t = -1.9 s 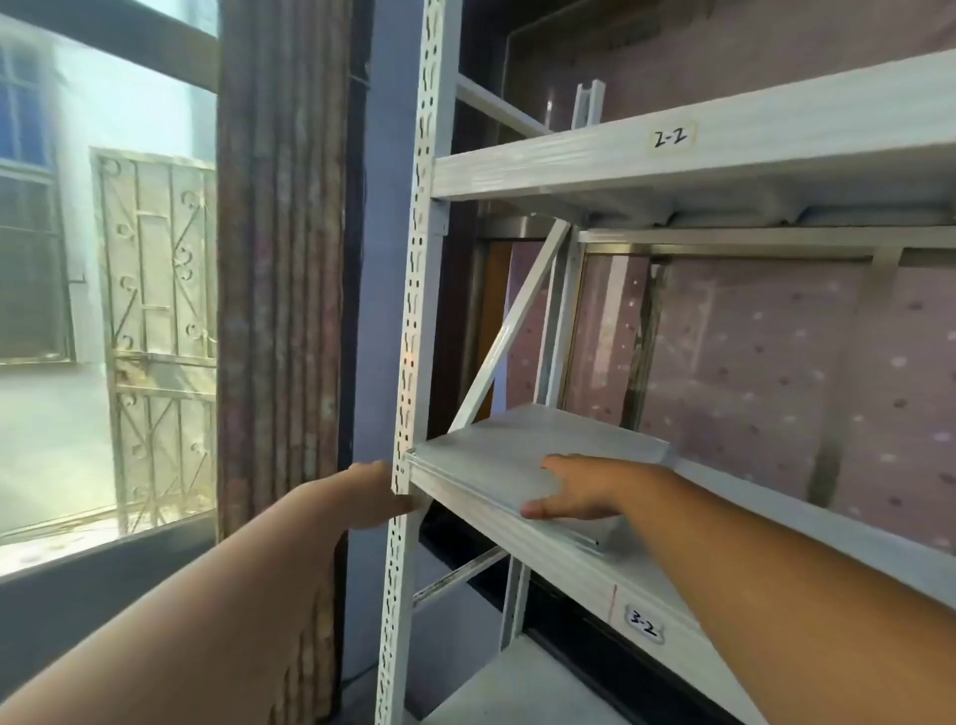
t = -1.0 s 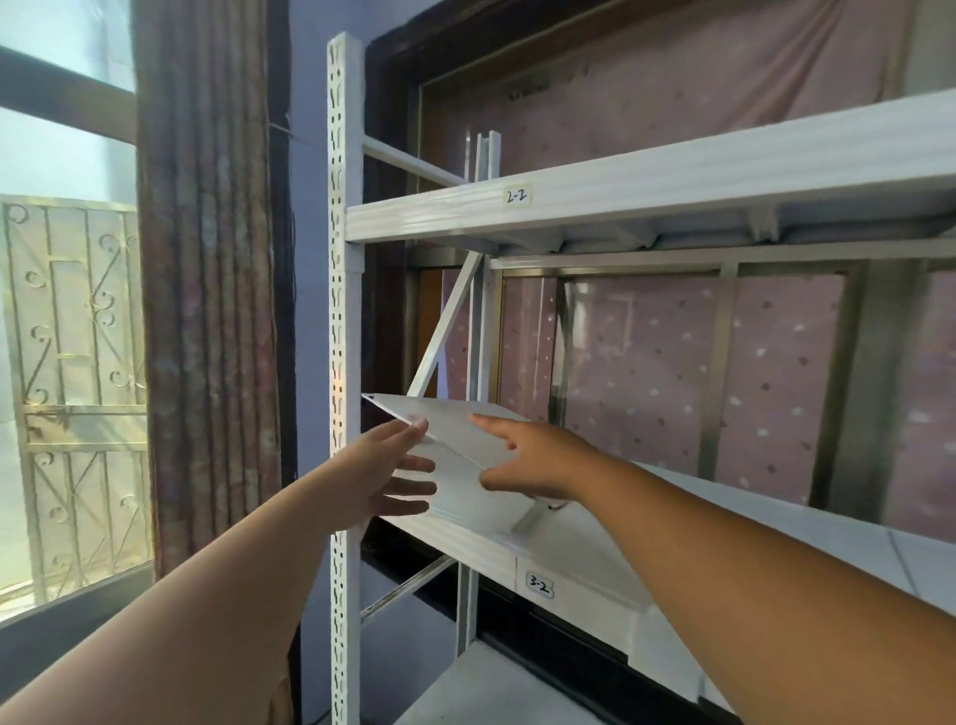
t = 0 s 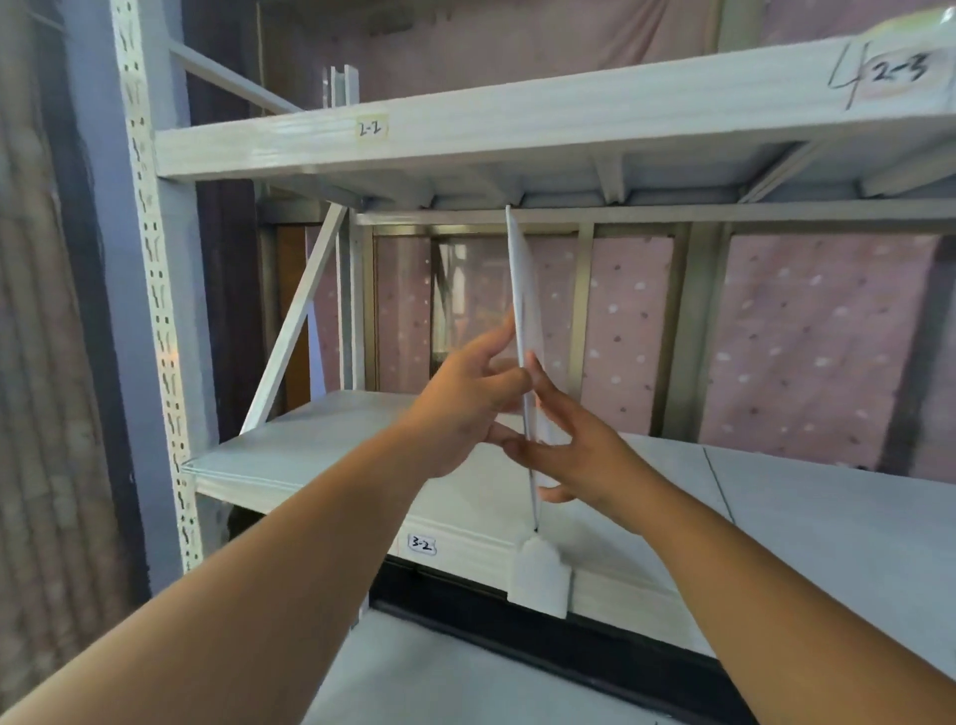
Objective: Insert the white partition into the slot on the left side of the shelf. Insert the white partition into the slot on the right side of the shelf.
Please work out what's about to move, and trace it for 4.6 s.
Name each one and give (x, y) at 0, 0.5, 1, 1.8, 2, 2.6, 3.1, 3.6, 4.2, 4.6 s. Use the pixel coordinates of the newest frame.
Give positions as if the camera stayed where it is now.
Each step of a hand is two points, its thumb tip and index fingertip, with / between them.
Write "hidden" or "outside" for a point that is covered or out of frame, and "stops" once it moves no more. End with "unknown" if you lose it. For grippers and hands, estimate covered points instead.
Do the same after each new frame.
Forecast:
white translucent partition panel: (527, 359) (550, 365) (550, 360) (569, 364) (566, 362) (553, 362) (566, 366) (567, 381) (575, 378) (575, 378)
left hand: (536, 374)/(539, 320) (558, 391)/(563, 331) (560, 392)/(577, 336) (570, 400)/(589, 351) (568, 399)/(595, 374) (558, 394)/(572, 350) (570, 407)/(581, 374) (565, 418)/(580, 394) (498, 434)/(469, 407) (325, 453)/(288, 440)
right hand: (498, 439)/(532, 351) (515, 449)/(558, 359) (521, 464)/(550, 375) (533, 480)/(555, 401) (531, 474)/(555, 396) (525, 484)/(546, 403) (523, 497)/(554, 416) (525, 504)/(553, 423) (543, 484)/(570, 433) (382, 473)/(389, 434)

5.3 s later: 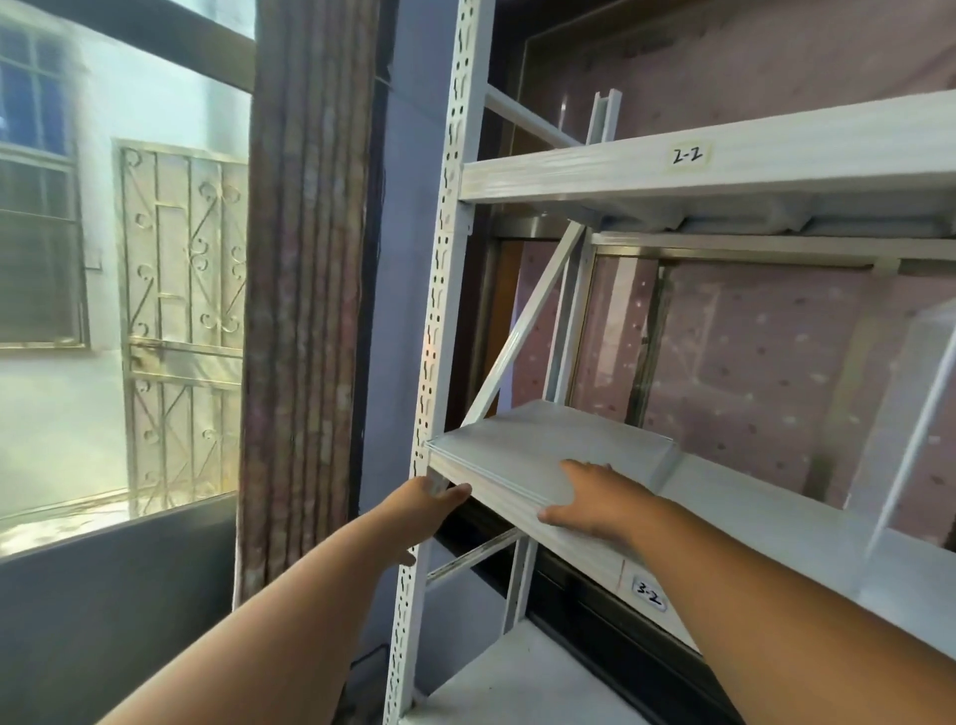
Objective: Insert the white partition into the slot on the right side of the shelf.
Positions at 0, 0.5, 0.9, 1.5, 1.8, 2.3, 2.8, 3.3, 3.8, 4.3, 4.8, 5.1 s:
white translucent partition panel: (553, 453) (552, 466) (571, 486) (596, 520) (607, 590) hidden hidden hidden hidden hidden hidden hidden
left hand: (469, 482)/(438, 484) (508, 477)/(480, 494) (560, 514)/(525, 495) (633, 654)/(628, 532) outside/(638, 569) unknown
right hand: (538, 510)/(567, 464) (547, 520)/(555, 487) (585, 573)/(577, 494) outside/(598, 566) outside/(584, 655) unknown

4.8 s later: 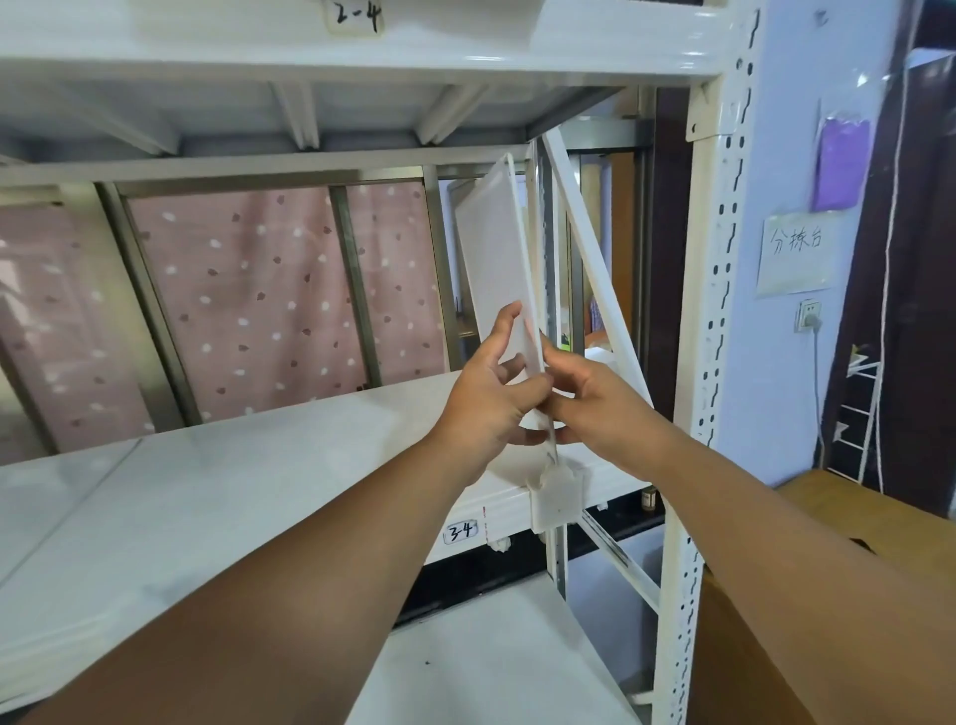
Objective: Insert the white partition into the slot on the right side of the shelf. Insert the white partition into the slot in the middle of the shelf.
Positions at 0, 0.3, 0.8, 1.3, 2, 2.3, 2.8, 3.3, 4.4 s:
white translucent partition panel: (505, 296) (511, 298) (513, 292) (505, 316) (477, 325) stops
left hand: (557, 377)/(520, 305) (557, 376)/(518, 297) (564, 388)/(531, 306) (564, 417)/(538, 346) (323, 482)/(313, 412) outside outside unknown
right hand: (531, 393)/(511, 339) (535, 397)/(513, 340) (548, 419)/(534, 336) (551, 436)/(540, 354) (390, 448)/(430, 384) outside/(85, 476) unknown

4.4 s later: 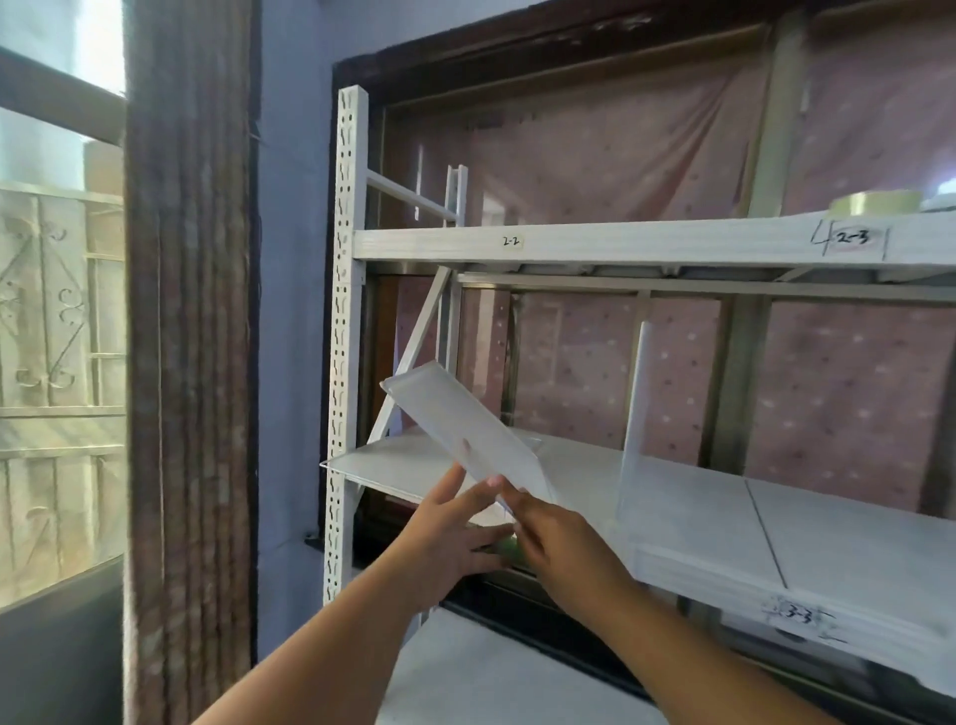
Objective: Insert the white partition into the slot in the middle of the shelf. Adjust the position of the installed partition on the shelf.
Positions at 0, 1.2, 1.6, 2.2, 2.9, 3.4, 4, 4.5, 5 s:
white translucent partition panel: (471, 438) (944, 498) outside (937, 448) (931, 453) (927, 465) (934, 463) (942, 462) (938, 453)
left hand: (512, 482)/(498, 454) outside outside outside outside outside outside (929, 700)/outside (943, 694)/outside
right hand: (509, 520)/(494, 468) outside outside outside outside/(942, 527) outside/(940, 548) outside outside outside

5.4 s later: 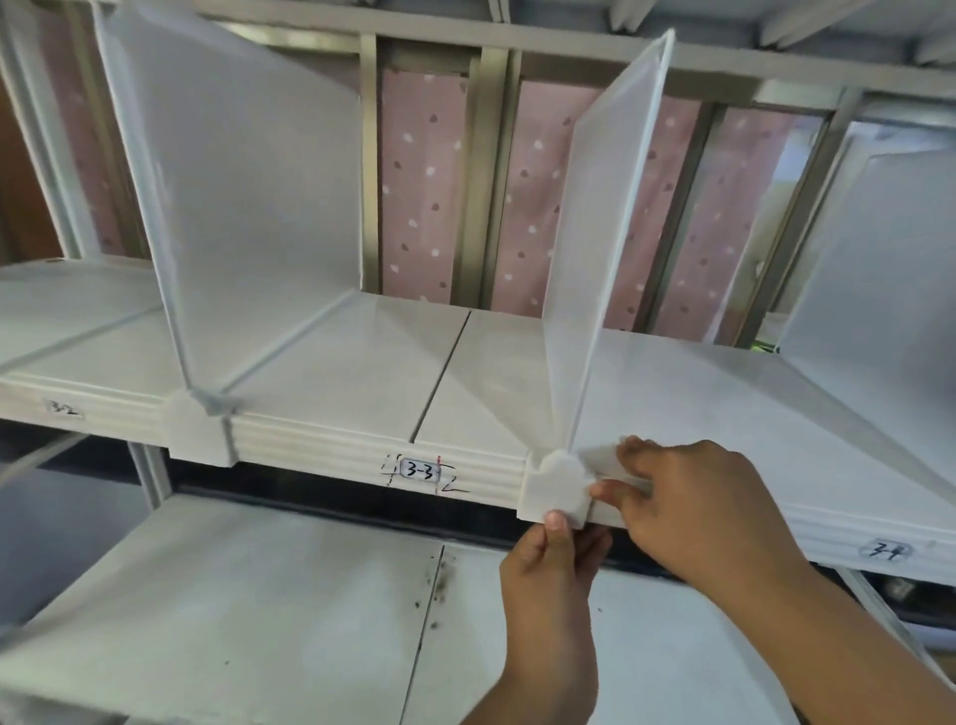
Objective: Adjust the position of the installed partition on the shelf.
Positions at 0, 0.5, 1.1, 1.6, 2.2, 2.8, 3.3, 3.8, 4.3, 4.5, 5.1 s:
white translucent partition panel: (246, 194) (246, 194) (246, 194) (246, 194) (246, 194) (246, 194) (227, 210) (89, 172) outside outside outside
white translucent partition panel: (595, 247) (545, 248) (521, 257) (489, 254) (480, 261) stops
left hand: (554, 514)/(591, 519) (488, 505)/(520, 511) (462, 503)/(485, 503) (430, 496)/(456, 505) (369, 485)/(414, 492) (67, 444)/(236, 465) (228, 442)/(279, 436) (123, 425)/(181, 416) (66, 411)/(136, 404) (61, 407)/(139, 399) (397, 477)/(486, 548)
right hand: (590, 482)/(620, 465) (512, 472)/(608, 496) (478, 461)/(536, 459) (437, 456)/(526, 472) (429, 434)/(501, 476) (209, 416)/(233, 358) (199, 424)/(251, 387) (87, 398)/(164, 379) (36, 395)/(117, 388) (52, 395)/(131, 370) (375, 450)/(404, 409)

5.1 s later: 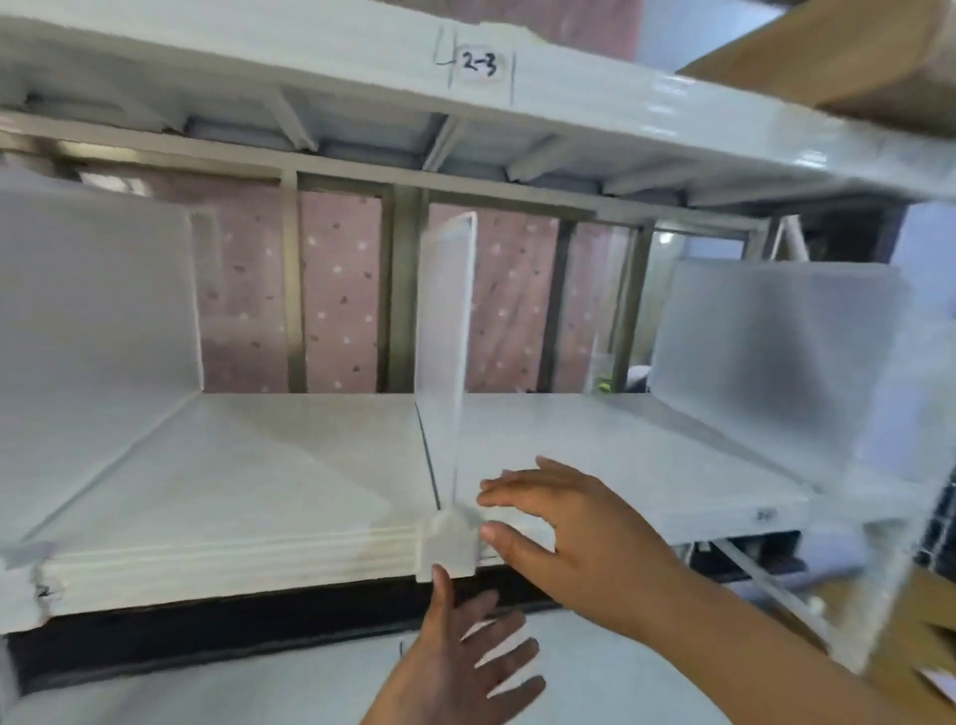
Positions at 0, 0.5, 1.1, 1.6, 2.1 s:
white translucent partition panel: (769, 359) (769, 359) (769, 359) (766, 352) (728, 352)
left hand: (451, 554)/(515, 601) (677, 506)/(722, 553) (805, 485)/(809, 506) (800, 490)/(782, 492) (786, 510)/(758, 508)
right hand: (485, 526)/(470, 491) (827, 494)/(814, 496) (851, 509)/(822, 465) (836, 507)/(810, 467) (806, 506)/(802, 472)

